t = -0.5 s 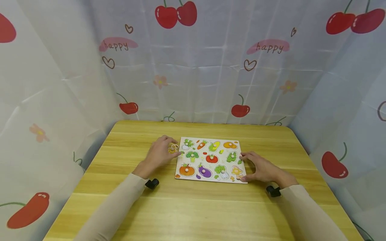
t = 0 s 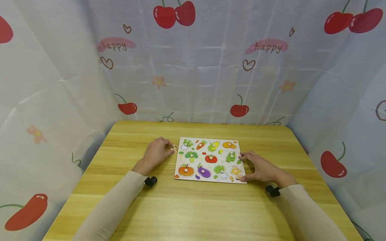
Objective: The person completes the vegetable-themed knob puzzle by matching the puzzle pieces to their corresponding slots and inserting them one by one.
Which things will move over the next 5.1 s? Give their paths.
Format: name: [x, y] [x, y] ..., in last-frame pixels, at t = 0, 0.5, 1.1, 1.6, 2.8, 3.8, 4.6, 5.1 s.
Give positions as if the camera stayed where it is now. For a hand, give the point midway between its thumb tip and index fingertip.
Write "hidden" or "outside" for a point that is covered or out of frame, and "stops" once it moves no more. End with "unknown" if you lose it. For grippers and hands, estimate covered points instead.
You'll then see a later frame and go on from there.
mushroom knob puzzle piece: [174, 149] [173, 150] [174, 147] [181, 147] [212, 161] [234, 174] [236, 174] hidden
left hand: [175, 150] [173, 149] [173, 146] [181, 146] [212, 159] [236, 169] [239, 172] [240, 172]

